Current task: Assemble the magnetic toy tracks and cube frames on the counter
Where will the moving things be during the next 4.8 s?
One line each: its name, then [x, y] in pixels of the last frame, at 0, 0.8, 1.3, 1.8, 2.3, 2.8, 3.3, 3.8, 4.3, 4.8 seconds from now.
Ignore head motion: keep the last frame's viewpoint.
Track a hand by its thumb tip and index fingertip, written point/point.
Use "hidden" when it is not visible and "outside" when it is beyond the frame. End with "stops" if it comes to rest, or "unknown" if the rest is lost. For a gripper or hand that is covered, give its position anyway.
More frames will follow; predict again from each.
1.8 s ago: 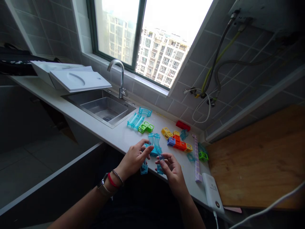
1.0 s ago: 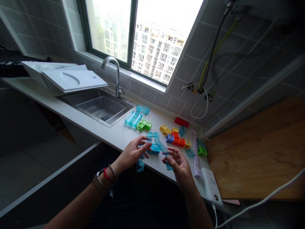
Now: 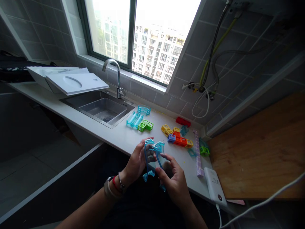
long arched translucent blue track: [148, 159] [147, 158] [147, 156] [148, 148] [150, 143] [151, 144] [151, 144] [149, 145] [153, 141] [163, 139]
long arched translucent blue track: [160, 162] [159, 161] [174, 164] [180, 165] [186, 159] [192, 157] [195, 161] [193, 170] [183, 172] [174, 162]
left hand: [144, 140]/[153, 139] [140, 138]/[150, 138] [136, 136]/[142, 139] [138, 134]/[138, 136] [139, 136]/[137, 138] [141, 138]/[138, 140] [142, 141]/[137, 144] [136, 140]/[136, 143] [142, 147]/[140, 146] [155, 149]/[151, 149]
right hand: [158, 168]/[161, 156] [161, 164]/[161, 153] [173, 154]/[172, 158] [183, 152]/[184, 158] [195, 152]/[185, 159] [205, 152]/[190, 155] [202, 158]/[190, 157] [202, 167]/[190, 158] [188, 157]/[177, 153] [184, 149]/[177, 146]

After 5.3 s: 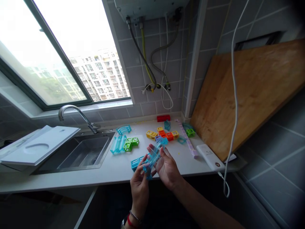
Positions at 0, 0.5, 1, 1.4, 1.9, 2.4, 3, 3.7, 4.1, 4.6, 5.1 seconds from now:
long arched translucent blue track: [153, 155] [154, 163] [148, 172] [148, 174] [148, 176] [155, 182] [153, 176] [154, 173] [151, 171] [153, 164] [155, 163]
long arched translucent blue track: [157, 156] [159, 165] [164, 173] [152, 176] [151, 178] [160, 182] [158, 178] [158, 174] [153, 171] [155, 165] [157, 163]
left hand: [149, 169]/[149, 166] [147, 170]/[146, 162] [146, 166]/[146, 158] [147, 168]/[150, 163] [149, 171]/[149, 159] [153, 172]/[153, 162] [151, 170]/[151, 165] [153, 165]/[153, 162] [151, 160]/[151, 158] [155, 161]/[155, 152] [159, 165]/[155, 155]
right hand: [163, 148]/[160, 146] [155, 153]/[154, 147] [153, 166]/[153, 154] [157, 182]/[145, 187] [161, 173]/[157, 164] [156, 168]/[150, 161] [156, 169]/[149, 161] [156, 161]/[150, 159] [152, 158]/[148, 157] [155, 154]/[152, 153] [155, 153]/[151, 149]

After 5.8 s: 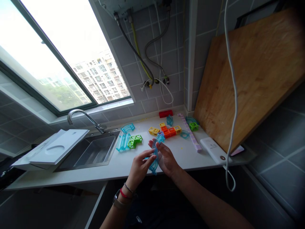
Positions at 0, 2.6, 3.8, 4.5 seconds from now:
long arched translucent blue track: [155, 153] [149, 117] stops
long arched translucent blue track: [157, 153] [150, 117] stops
row of three teal cube frames: hidden [147, 146] [148, 160] [142, 142]
left hand: [155, 157]/[155, 148] [151, 149]/[154, 145] [151, 166]/[152, 155] [145, 149]/[146, 142]
right hand: [158, 143]/[155, 140] [169, 154]/[169, 158] [160, 163]/[155, 155] [151, 146]/[149, 139]

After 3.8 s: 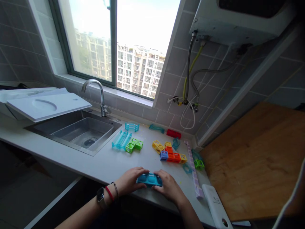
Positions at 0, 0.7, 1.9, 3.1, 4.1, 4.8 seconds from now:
row of three teal cube frames: [149, 180] [153, 158] [160, 168] [174, 138] [175, 135] [177, 137]
short curved translucent blue track: [176, 144] [176, 144] [172, 145] [170, 153] stops
single yellow cube frame: [183, 158] [183, 158] [183, 158] [183, 158] [183, 158] [173, 172]
three joined orange cube frames: [173, 156] [173, 156] [173, 156] [173, 156] [173, 156] [167, 163]
left hand: [144, 187]/[150, 174] [149, 163]/[151, 155] [154, 174]/[157, 165] [168, 139]/[169, 135] [168, 136]/[169, 133] [139, 192]/[144, 188]
right hand: [155, 188]/[153, 175] [157, 164]/[156, 154] [172, 149]/[171, 146] [179, 143]/[179, 141] [181, 140]/[182, 136] [170, 173]/[171, 162]

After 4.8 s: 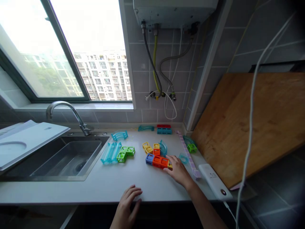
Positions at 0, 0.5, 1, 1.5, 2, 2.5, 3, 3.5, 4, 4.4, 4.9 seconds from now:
single yellow cube frame: [170, 165] [171, 177] [171, 180] [178, 173] [172, 163] stops
three joined orange cube frames: [159, 160] [161, 173] [161, 172] [160, 171] [155, 164] [156, 164] [164, 181] [163, 183] [162, 185] [164, 185] [161, 184]
purple-blue cube frame: [150, 159] [150, 169] [149, 169] [149, 168] [149, 168] [149, 168] [149, 161] [145, 160] stops
three joined yellow cube frames: [150, 148] [147, 154] [147, 152] [147, 152] [150, 152] [150, 151] [148, 147] stops
left hand: [140, 200]/[143, 193] [154, 184]/[156, 166] [154, 175]/[155, 164] [153, 177]/[158, 161] [148, 151]/[151, 147] [153, 156]/[156, 150] [155, 151]/[157, 148] [155, 183]/[159, 174] [158, 195]/[156, 171] [159, 191]/[161, 180] [160, 194]/[160, 175]
right hand: [166, 168]/[165, 157] [169, 184]/[166, 172] [169, 186]/[167, 174] [176, 173]/[176, 165] [150, 172]/[152, 156] [150, 172]/[153, 160] [160, 193]/[159, 175] [165, 193]/[164, 182] [167, 192]/[165, 174] [170, 192]/[167, 180] [165, 192]/[160, 179]

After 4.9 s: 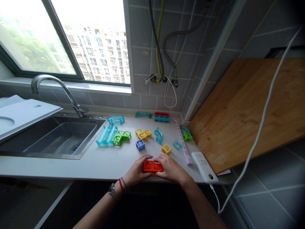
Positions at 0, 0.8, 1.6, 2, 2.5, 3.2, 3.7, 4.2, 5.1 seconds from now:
three joined orange cube frames: [154, 167] [161, 120] [159, 123] [159, 122] [159, 122] [162, 122] stops
purple-blue cube frame: [140, 145] [140, 145] [140, 145] [140, 145] [140, 145] [140, 145] [140, 145] [139, 150] [136, 160]
three joined yellow cube frames: [143, 135] [143, 135] [143, 135] [143, 135] [143, 135] [143, 135] [144, 133] [151, 144] [150, 155]
left hand: [153, 175]/[154, 159] [147, 165]/[150, 163] [145, 162]/[149, 163] [146, 163]/[149, 163] [145, 162]/[149, 163] [146, 156]/[148, 156] [147, 137]/[146, 132] [149, 150]/[154, 144] [140, 161]/[143, 156]
right hand: [157, 174]/[154, 163] [163, 123]/[163, 118] [162, 125]/[160, 121] [162, 124]/[160, 120] [161, 124]/[159, 119] [166, 159]/[165, 149] [166, 160]/[165, 148] [160, 163]/[166, 149] [145, 163]/[149, 149]

